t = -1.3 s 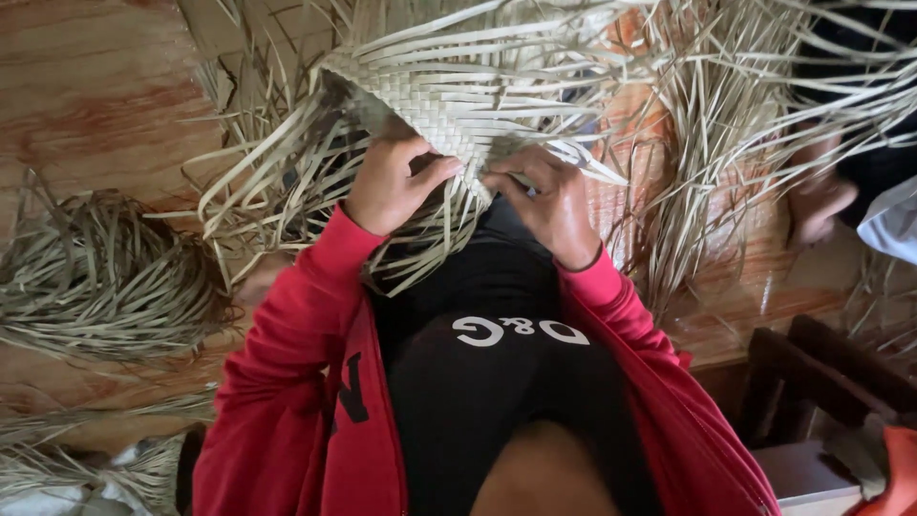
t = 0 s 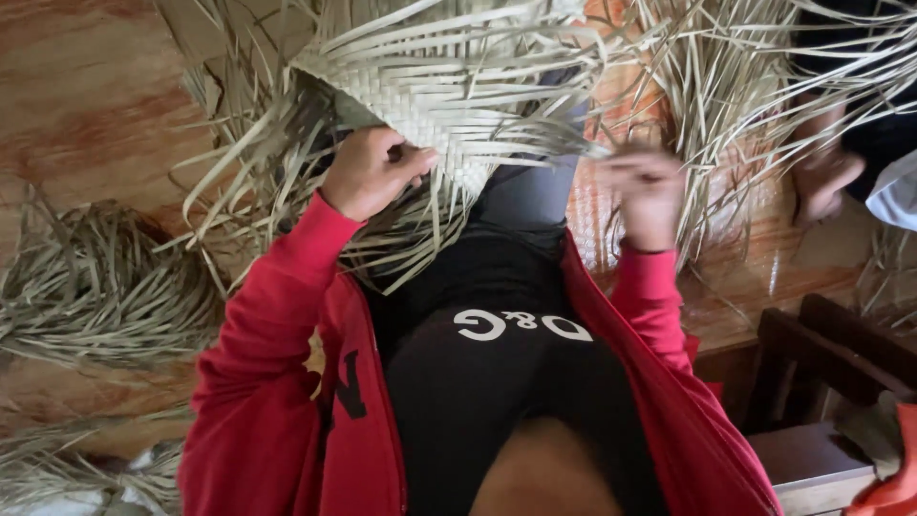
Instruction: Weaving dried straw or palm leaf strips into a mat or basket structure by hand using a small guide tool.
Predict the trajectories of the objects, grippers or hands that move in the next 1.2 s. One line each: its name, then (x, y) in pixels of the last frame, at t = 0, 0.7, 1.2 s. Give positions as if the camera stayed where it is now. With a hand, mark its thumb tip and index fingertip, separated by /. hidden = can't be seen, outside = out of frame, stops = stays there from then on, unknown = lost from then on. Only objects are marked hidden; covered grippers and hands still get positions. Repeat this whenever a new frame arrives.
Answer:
left hand: (430, 162)/(418, 180) (430, 142)/(416, 170) (432, 146)/(412, 172)
right hand: (605, 165)/(603, 167) (515, 153)/(513, 150) (632, 158)/(641, 162)

